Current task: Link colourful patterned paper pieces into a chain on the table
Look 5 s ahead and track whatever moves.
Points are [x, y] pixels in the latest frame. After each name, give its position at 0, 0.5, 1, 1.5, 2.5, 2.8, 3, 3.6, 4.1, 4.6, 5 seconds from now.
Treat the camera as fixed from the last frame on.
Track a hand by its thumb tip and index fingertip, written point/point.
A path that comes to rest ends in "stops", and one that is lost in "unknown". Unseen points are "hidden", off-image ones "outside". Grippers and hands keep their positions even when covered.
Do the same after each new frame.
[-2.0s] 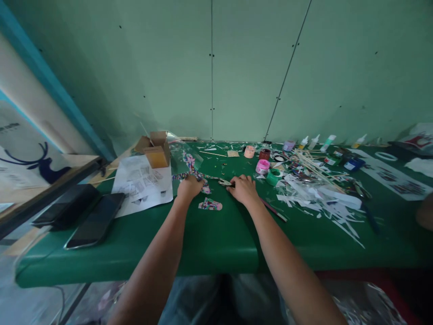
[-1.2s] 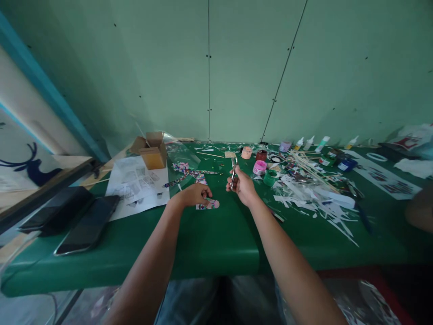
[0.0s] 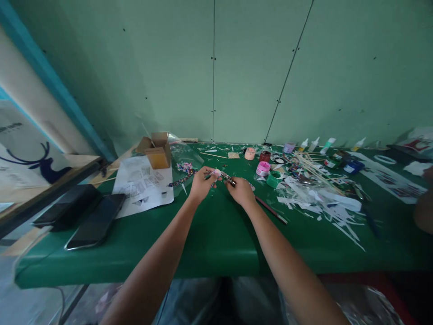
metal hole punch pliers: [229, 180] [229, 182] [228, 182] [228, 182] [225, 181] [227, 182] [228, 182] [244, 180] [243, 170] [231, 176] [229, 181]
rounded pink patterned paper piece: [214, 173] [215, 177] [210, 172] [210, 173] [209, 172] [210, 173] [212, 172] [208, 170] [222, 187] [222, 191] [222, 191]
rounded purple floral paper piece: [252, 187] [252, 187] [252, 187] [252, 187] [252, 187] [252, 187] [252, 187] [243, 182] [234, 173] [206, 167] [210, 167]
left hand: [220, 172]/[217, 173] [216, 178]/[213, 172] [214, 169]/[210, 173] [215, 171]/[209, 174] [217, 170]/[210, 173] [219, 174]/[216, 180] [218, 176]/[216, 181] [212, 168]/[212, 174] [224, 189]/[221, 181] [212, 169]/[211, 171] [215, 173]/[211, 172]
right hand: [227, 182]/[228, 187] [228, 185]/[231, 191] [224, 187]/[231, 194] [224, 187]/[232, 194] [226, 187]/[229, 192] [226, 186]/[229, 190] [227, 185]/[230, 190] [245, 182]/[251, 182] [238, 173]/[238, 177] [228, 179]/[229, 184] [225, 182]/[227, 188]

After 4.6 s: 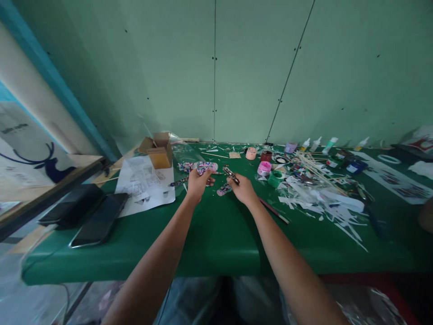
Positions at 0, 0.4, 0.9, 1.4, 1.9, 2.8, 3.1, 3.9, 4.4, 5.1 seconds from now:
metal hole punch pliers: [232, 176] [229, 180] [228, 180] [229, 181] [228, 181] [262, 183] stops
rounded purple floral paper piece: [206, 167] [210, 167] [212, 169] [214, 169] [213, 172] [217, 171] stops
left hand: [213, 168]/[212, 171] [216, 173]/[212, 172] [218, 174]/[213, 173] [219, 174]/[215, 172] [219, 176]/[218, 182] [222, 177]/[221, 187] stops
right hand: [229, 179]/[229, 184] [226, 182]/[228, 188] [225, 183]/[226, 190] [227, 185]/[228, 190] [228, 184]/[231, 188] [232, 175]/[228, 173] [226, 178]/[224, 176] stops

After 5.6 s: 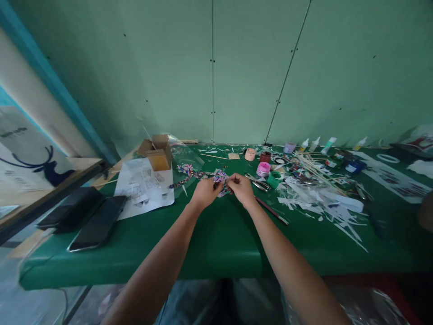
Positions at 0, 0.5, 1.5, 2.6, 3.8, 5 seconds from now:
patterned paper chain: [189, 174] [189, 174] [189, 173] [192, 178] [191, 203] [190, 204]
rounded purple floral paper piece: [220, 177] [217, 174] [231, 169] [237, 172] [233, 173] [230, 175]
left hand: [223, 182]/[215, 192] [221, 179]/[216, 190] [201, 180]/[204, 170] [206, 190]/[217, 182] [221, 183]/[221, 181] [219, 181]/[221, 184]
right hand: [227, 180]/[228, 183] [227, 179]/[226, 182] [235, 174]/[235, 169] [233, 173]/[236, 176] [229, 177]/[232, 180] [227, 180]/[230, 182]

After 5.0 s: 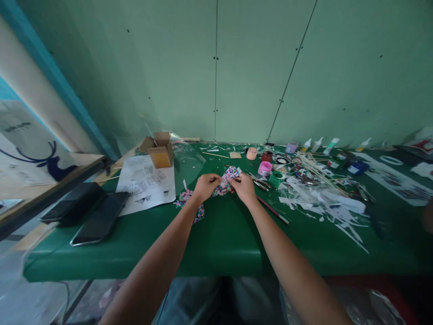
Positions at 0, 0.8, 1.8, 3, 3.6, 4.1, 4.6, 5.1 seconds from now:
rounded purple floral paper piece: [232, 173] [212, 163] [225, 167] [226, 166] [225, 165] [225, 167] [226, 166] [228, 169]
left hand: [221, 179]/[223, 182] [204, 171]/[206, 172] [216, 174]/[218, 175] [216, 174]/[218, 176] [215, 174]/[217, 175] [214, 174]/[217, 176] [217, 174]/[219, 176] [218, 176]/[220, 178]
right hand: [228, 178]/[232, 180] [228, 176]/[227, 177] [223, 175]/[221, 177] [224, 176]/[221, 176] [222, 176]/[220, 176] [222, 181]/[219, 178] [224, 175]/[222, 175] [224, 177]/[224, 177]

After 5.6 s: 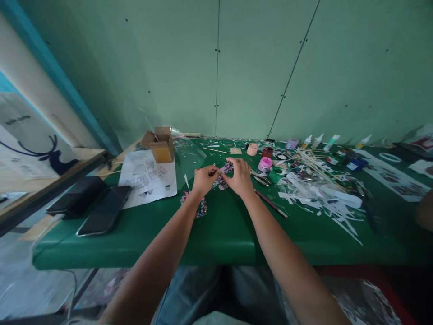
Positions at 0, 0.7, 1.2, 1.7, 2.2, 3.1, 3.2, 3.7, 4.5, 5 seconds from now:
right hand: [224, 173]/[226, 161] [223, 171]/[222, 169] [222, 171]/[221, 172] [224, 169]/[221, 170] [224, 170]/[222, 170] [224, 171]/[220, 172] [224, 171]/[220, 173] [224, 169]/[228, 172] [222, 171]/[225, 178] [221, 171]/[227, 178]

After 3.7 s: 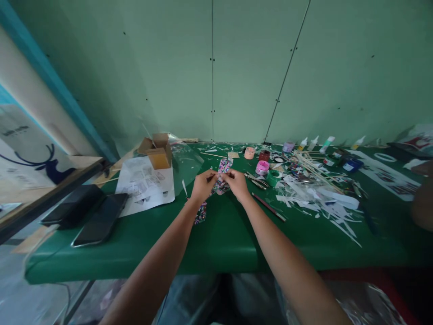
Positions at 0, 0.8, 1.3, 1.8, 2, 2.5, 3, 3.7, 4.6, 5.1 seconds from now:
rounded pink patterned paper piece: [222, 190] [222, 190] [222, 190] [222, 190] [222, 190] [223, 190] [230, 170] [224, 179] [201, 165] [207, 168]
rounded purple floral paper piece: [225, 165] [226, 172] [225, 170] [224, 169] [220, 171] [208, 163] [212, 164] [206, 165] [180, 164] [189, 163]
left hand: [219, 175]/[219, 175] [218, 178]/[217, 177] [217, 177]/[217, 174] [218, 179]/[218, 175] [218, 177]/[216, 181] [211, 171]/[208, 177] [215, 175]/[213, 175] [217, 176]/[214, 177] [196, 169]/[192, 172] [201, 170]/[197, 173]
right hand: [221, 173]/[225, 177] [220, 176]/[223, 183] [218, 176]/[225, 183] [220, 174]/[228, 183] [222, 174]/[221, 180] [224, 191]/[227, 182] [234, 167]/[235, 161] [225, 176]/[225, 170] [219, 163]/[216, 163] [222, 161]/[219, 163]

